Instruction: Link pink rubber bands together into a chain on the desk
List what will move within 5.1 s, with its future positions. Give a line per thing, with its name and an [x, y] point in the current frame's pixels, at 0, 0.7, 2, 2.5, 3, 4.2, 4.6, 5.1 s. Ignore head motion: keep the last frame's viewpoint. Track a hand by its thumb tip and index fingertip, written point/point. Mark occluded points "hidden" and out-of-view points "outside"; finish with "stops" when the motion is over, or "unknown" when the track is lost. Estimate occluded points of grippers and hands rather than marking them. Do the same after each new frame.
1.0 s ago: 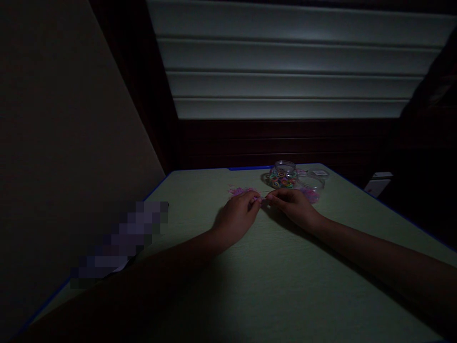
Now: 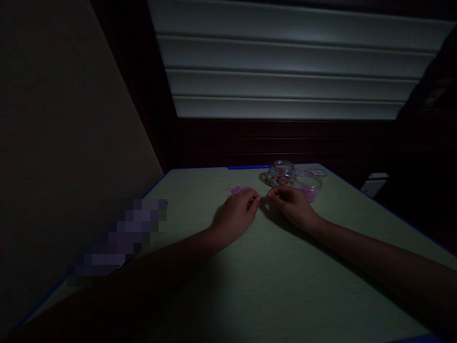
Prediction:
right hand: [270, 194]/[268, 199] [281, 197]/[276, 197] unknown

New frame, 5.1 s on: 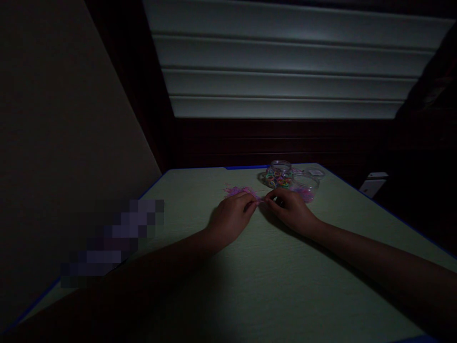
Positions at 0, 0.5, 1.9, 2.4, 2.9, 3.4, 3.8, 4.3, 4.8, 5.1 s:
left hand: [257, 205]/[257, 206] [256, 203]/[257, 205] [256, 204]/[257, 204] [259, 204]/[260, 198] [257, 202]/[259, 196] [256, 202]/[257, 203] [255, 202]/[257, 203] [257, 203]/[259, 204] [260, 207]/[264, 207] [259, 208]/[262, 210]
right hand: [269, 201]/[265, 202] [269, 201]/[263, 199] [269, 201]/[264, 202] [270, 199]/[266, 199] [268, 202]/[264, 201] [268, 202]/[265, 201] [268, 203]/[264, 200] [269, 203]/[265, 203] [274, 206]/[267, 207] [304, 175]/[298, 174]

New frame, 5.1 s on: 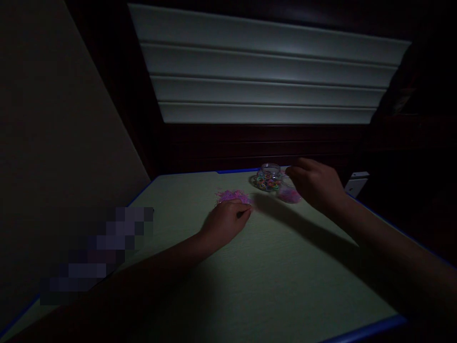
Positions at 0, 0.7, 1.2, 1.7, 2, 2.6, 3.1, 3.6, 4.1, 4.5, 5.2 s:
left hand: [250, 211]/[254, 212] [250, 211]/[253, 212] [249, 210]/[251, 212] [249, 209]/[250, 212] [249, 209]/[251, 211] [248, 210]/[250, 211] [248, 209]/[250, 212] [251, 208]/[252, 200] [249, 208]/[251, 208] stops
right hand: [292, 177]/[286, 176] [296, 178]/[295, 179] [271, 202]/[268, 200] [262, 211]/[264, 214] [262, 209]/[264, 213] [260, 211]/[260, 213] [264, 205]/[261, 206] [263, 204]/[259, 206] stops

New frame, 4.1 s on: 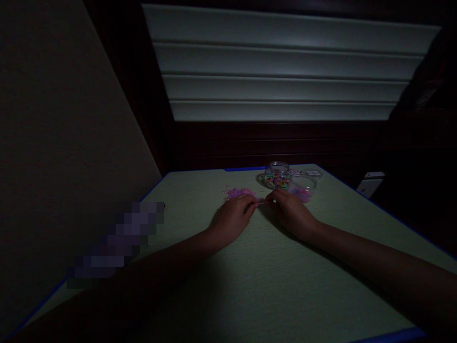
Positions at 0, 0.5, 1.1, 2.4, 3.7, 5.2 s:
right hand: [271, 203]/[267, 204] [270, 204]/[266, 205] [268, 202]/[264, 203] [284, 200]/[276, 196] [274, 206]/[270, 206] [265, 200]/[259, 199]

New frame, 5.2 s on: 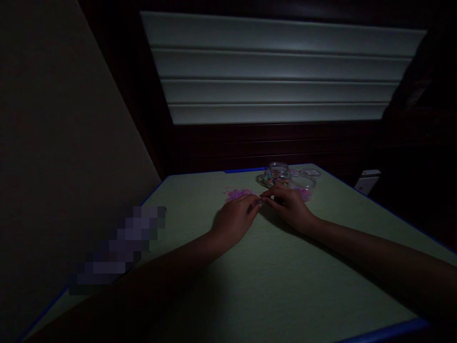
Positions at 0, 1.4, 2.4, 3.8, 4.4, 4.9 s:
left hand: [260, 206]/[262, 202] [257, 206]/[256, 208] [258, 207]/[256, 212] [259, 210]/[258, 214] [259, 210]/[258, 214] [254, 208]/[251, 212]
right hand: [266, 200]/[261, 199] [268, 197]/[264, 199] [269, 201]/[266, 202] [304, 175]/[304, 177] [299, 176]/[295, 176] [267, 202]/[262, 202]

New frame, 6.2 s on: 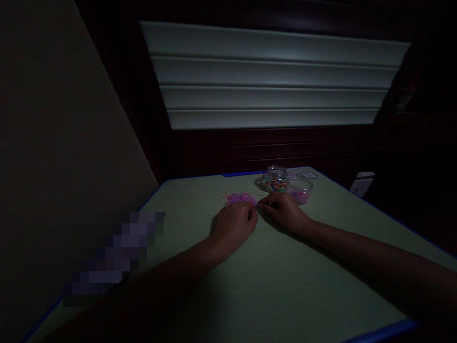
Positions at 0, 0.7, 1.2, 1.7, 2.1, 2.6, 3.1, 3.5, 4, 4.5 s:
left hand: [254, 211]/[251, 214] [256, 207]/[254, 210] [255, 207]/[258, 201] [255, 207]/[258, 205] [254, 207]/[257, 205] [255, 208]/[257, 207] [256, 208]/[256, 209] [256, 210]/[257, 209] [256, 209]/[257, 210] [258, 210]/[259, 205]
right hand: [264, 205]/[257, 205] [269, 198]/[266, 202] [267, 201]/[265, 206] [266, 202]/[265, 208] [269, 197]/[268, 208] [267, 198]/[268, 213] [267, 202]/[268, 212] [267, 203]/[266, 209] [266, 203]/[266, 208] [268, 202]/[266, 206]

